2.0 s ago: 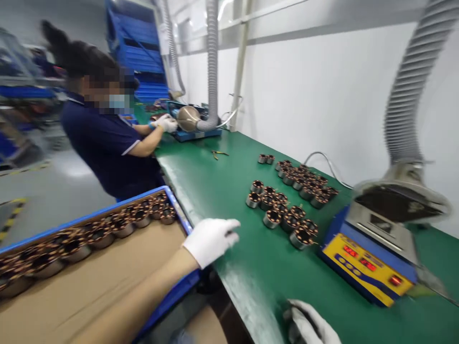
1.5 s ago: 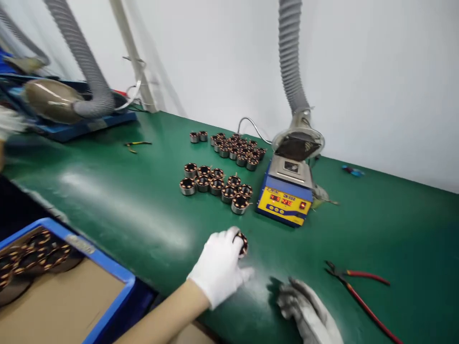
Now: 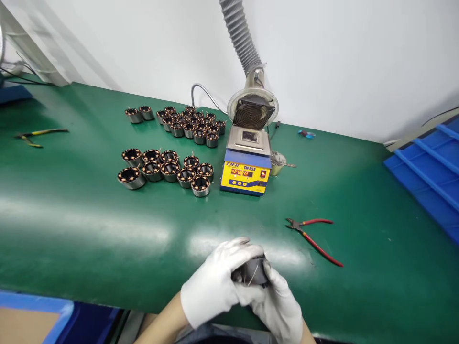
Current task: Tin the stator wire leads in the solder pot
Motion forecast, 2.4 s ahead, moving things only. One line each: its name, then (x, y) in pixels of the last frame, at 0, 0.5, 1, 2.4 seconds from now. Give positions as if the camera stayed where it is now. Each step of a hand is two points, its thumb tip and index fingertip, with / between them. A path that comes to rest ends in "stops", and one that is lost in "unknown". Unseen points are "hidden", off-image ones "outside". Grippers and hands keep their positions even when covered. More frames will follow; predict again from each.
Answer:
copper-wound stator: (253, 270) (255, 269) (260, 269) (243, 268)
left hand: (256, 292)/(263, 255) (258, 252)/(265, 247) (263, 282)/(266, 255) (235, 244)/(237, 248)
right hand: (263, 262)/(249, 258) (263, 261)/(252, 257) (268, 251)/(246, 255) (227, 271)/(244, 265)

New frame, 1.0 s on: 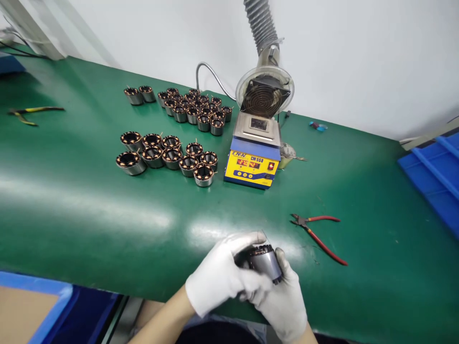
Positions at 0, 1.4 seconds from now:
copper-wound stator: (265, 265) (246, 262)
left hand: (267, 279)/(271, 251) (239, 238)/(241, 242)
right hand: (273, 247)/(250, 250) (228, 264)/(247, 259)

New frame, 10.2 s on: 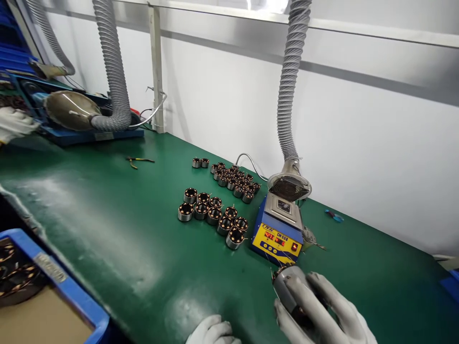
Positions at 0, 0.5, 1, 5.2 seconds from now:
copper-wound stator: hidden hidden outside (312, 301)

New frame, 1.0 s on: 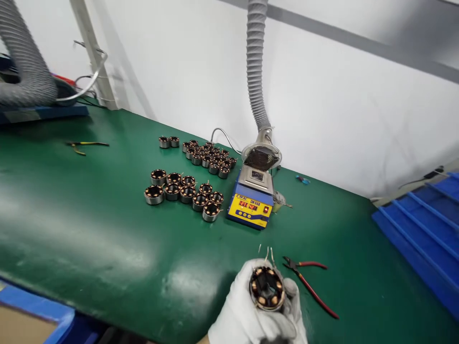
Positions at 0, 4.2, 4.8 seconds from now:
copper-wound stator: (267, 289) (274, 250) (257, 266)
left hand: (278, 294)/(274, 270) (259, 297)/(252, 253) (240, 274)/(238, 244)

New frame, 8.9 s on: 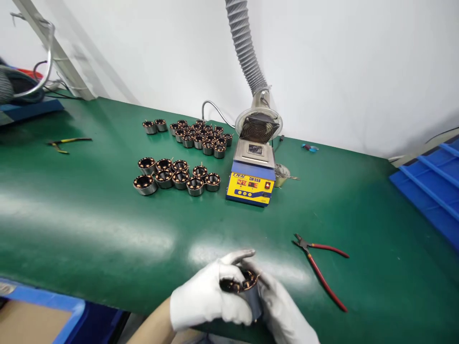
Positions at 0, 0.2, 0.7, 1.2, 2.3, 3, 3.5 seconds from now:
copper-wound stator: (242, 290) (248, 284) (248, 280) (247, 278) (244, 285) (240, 279) (240, 282)
left hand: (250, 314)/(251, 291) (251, 314)/(255, 257) (250, 299)/(252, 253) (249, 258)/(250, 247) (242, 260)/(244, 256) (232, 250)/(229, 236) (238, 252)/(232, 235)
right hand: (266, 285)/(253, 265) (256, 274)/(238, 274) (260, 268)/(243, 266) (258, 273)/(244, 268) (247, 281)/(241, 262) (224, 284)/(242, 274) (224, 286)/(241, 273)

